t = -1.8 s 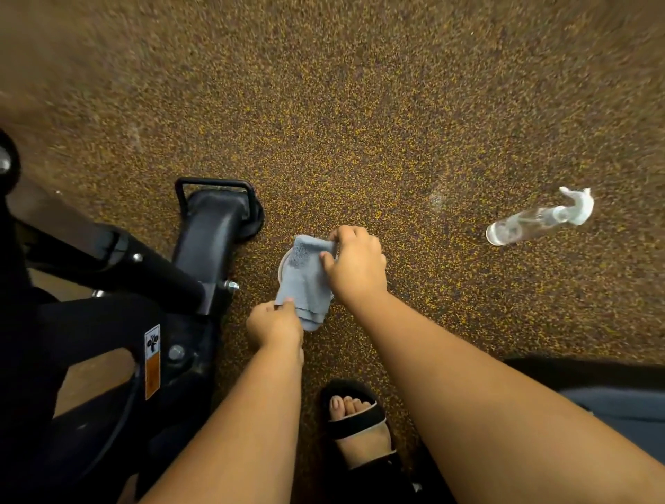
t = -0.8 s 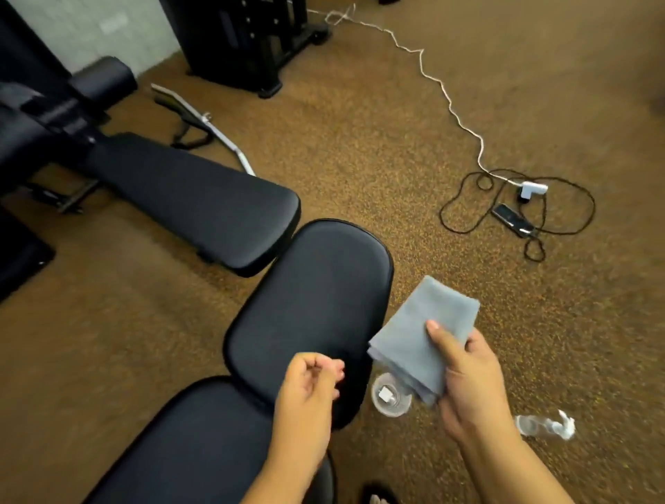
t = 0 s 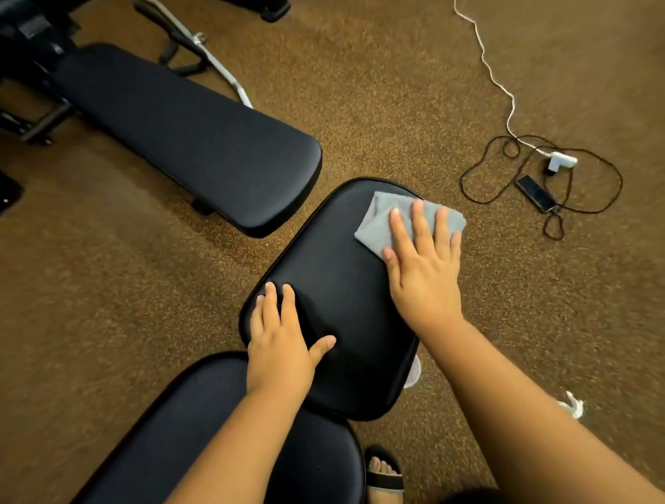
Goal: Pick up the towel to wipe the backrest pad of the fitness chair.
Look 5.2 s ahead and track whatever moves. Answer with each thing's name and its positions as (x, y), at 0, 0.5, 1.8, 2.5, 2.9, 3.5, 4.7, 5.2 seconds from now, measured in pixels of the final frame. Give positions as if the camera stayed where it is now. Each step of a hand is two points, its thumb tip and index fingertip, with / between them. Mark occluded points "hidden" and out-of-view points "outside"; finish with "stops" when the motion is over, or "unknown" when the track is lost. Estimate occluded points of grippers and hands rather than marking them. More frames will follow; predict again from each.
folded gray towel: (407, 225) (409, 212) (367, 212) (374, 235) (353, 227) (356, 251) (379, 307) (356, 310)
left hand: (333, 328)/(281, 279) (334, 326)/(282, 276) (333, 327)/(281, 278) (333, 330)/(281, 280) (332, 329)/(279, 280) (332, 331)/(278, 281) (325, 331)/(280, 283) (310, 305)/(289, 283)
right hand: (391, 248)/(400, 215) (390, 229)/(402, 197) (350, 238)/(353, 202) (360, 268)/(353, 232) (337, 255)/(329, 224) (344, 281)/(329, 249) (372, 340)/(352, 305) (353, 337)/(335, 306)

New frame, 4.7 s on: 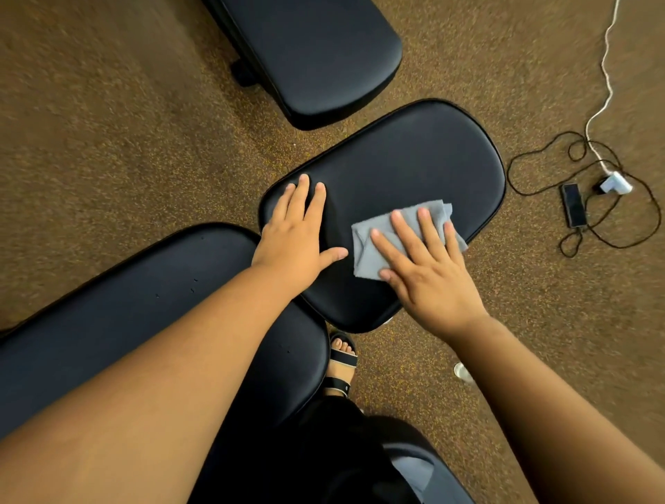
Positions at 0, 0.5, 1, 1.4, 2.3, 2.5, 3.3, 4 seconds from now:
folded gray towel: (405, 240) (383, 233) (388, 223) (400, 174) (449, 122) (469, 133) (466, 122) (456, 135)
left hand: (344, 242)/(318, 178) (343, 210)/(329, 180) (413, 204)/(375, 177) (432, 168)/(398, 149) (481, 110)/(442, 96) (498, 116)/(465, 124) (487, 97)/(459, 115) (481, 137)/(475, 113)
right hand: (385, 267)/(380, 228) (370, 257)/(363, 222) (515, 172)/(490, 178) (523, 175)/(488, 187) (515, 181)/(486, 185) stops

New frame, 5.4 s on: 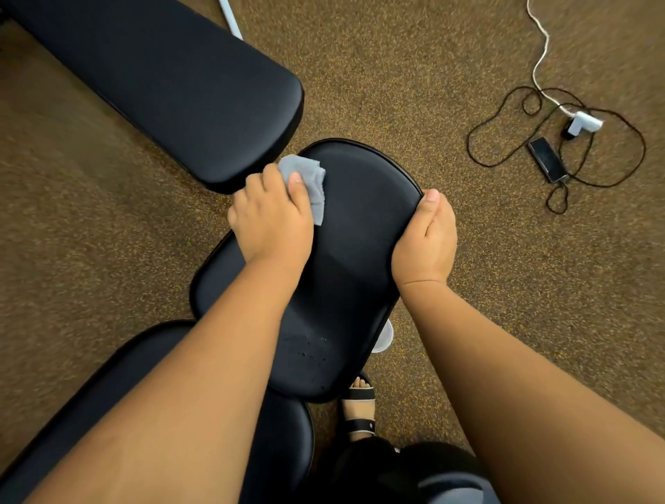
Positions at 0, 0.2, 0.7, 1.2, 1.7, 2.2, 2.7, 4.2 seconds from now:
folded gray towel: (293, 190) (294, 194) (237, 250) (243, 249) (261, 237) (213, 277) (255, 231) (255, 342)
left hand: (290, 180)/(274, 185) (289, 185)/(274, 188) (231, 242)/(220, 240) (233, 237)/(230, 242) (258, 226)/(245, 213) (202, 267)/(204, 276) (245, 220)/(242, 229) (224, 354)/(217, 312)
right hand: (436, 198)/(412, 207) (436, 196)/(413, 211) (360, 195)/(369, 162) (321, 220)/(322, 187) (320, 220)/(322, 187) (319, 220)/(321, 185) (319, 221)/(322, 185) (267, 302)/(256, 267)

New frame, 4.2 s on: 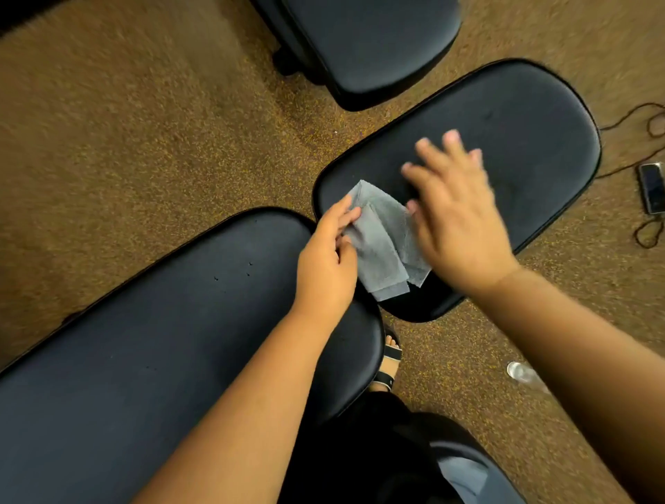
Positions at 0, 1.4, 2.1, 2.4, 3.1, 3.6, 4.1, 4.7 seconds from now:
folded gray towel: (380, 239) (385, 264) (426, 266) (455, 216) (499, 208) (532, 172) (512, 173) (462, 205)
left hand: (346, 242)/(355, 199) (315, 283)/(277, 228) (316, 285)/(278, 229) (317, 285)/(279, 229) (378, 240)/(348, 190) (379, 249)/(351, 194) stops
right hand: (415, 199)/(413, 163) (364, 292)/(339, 257) (392, 284)/(384, 247) (410, 229)/(417, 189) (454, 221)/(464, 178) (485, 180)/(496, 141) (466, 189)/(467, 150) (430, 233)/(414, 197)

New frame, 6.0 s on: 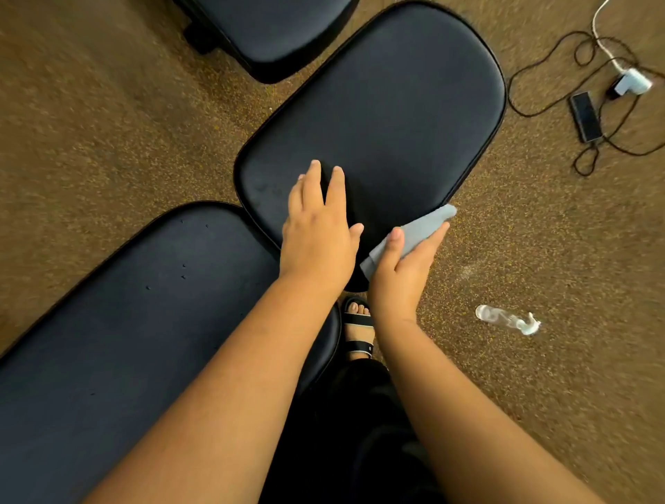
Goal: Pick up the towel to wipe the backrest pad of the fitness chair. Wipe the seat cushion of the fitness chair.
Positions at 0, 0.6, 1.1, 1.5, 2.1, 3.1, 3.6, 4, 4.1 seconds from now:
folded gray towel: (408, 239) (387, 270) (458, 172) (402, 247) (421, 219) (391, 177) (331, 152) (335, 136) (325, 146)
left hand: (357, 220)/(335, 162) (358, 222)/(337, 162) (358, 223)/(338, 164) (358, 223)/(337, 164) (359, 223)/(338, 164) (317, 237)/(297, 196) (256, 281)/(232, 246) (217, 297)/(197, 268) (210, 303)/(187, 273)
right hand: (397, 229)/(442, 221) (384, 256)/(412, 241) (473, 152)/(476, 150) (411, 231)/(427, 217) (425, 202)/(453, 196) (359, 209)/(340, 175) (294, 186)/(285, 142) (293, 153)/(291, 113) (290, 153)/(285, 111)

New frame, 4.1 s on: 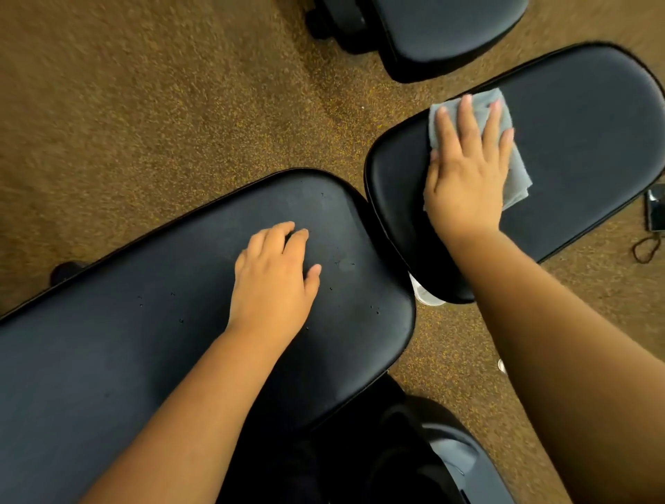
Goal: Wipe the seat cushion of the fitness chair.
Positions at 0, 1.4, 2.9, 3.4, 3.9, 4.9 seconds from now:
folded gray towel: (477, 152) (300, 186) (221, 228) (242, 230) (272, 238) (302, 215)
left hand: (313, 267)/(298, 233) (152, 306)/(118, 283) (169, 323)/(118, 290) (166, 317)/(115, 284) (162, 315)/(114, 282) (165, 309)/(112, 279)
right hand: (440, 148)/(447, 108) (275, 154)/(287, 166) (173, 235)/(166, 214) (199, 238)/(212, 199) (233, 246)/(248, 205) (266, 223)/(273, 184)

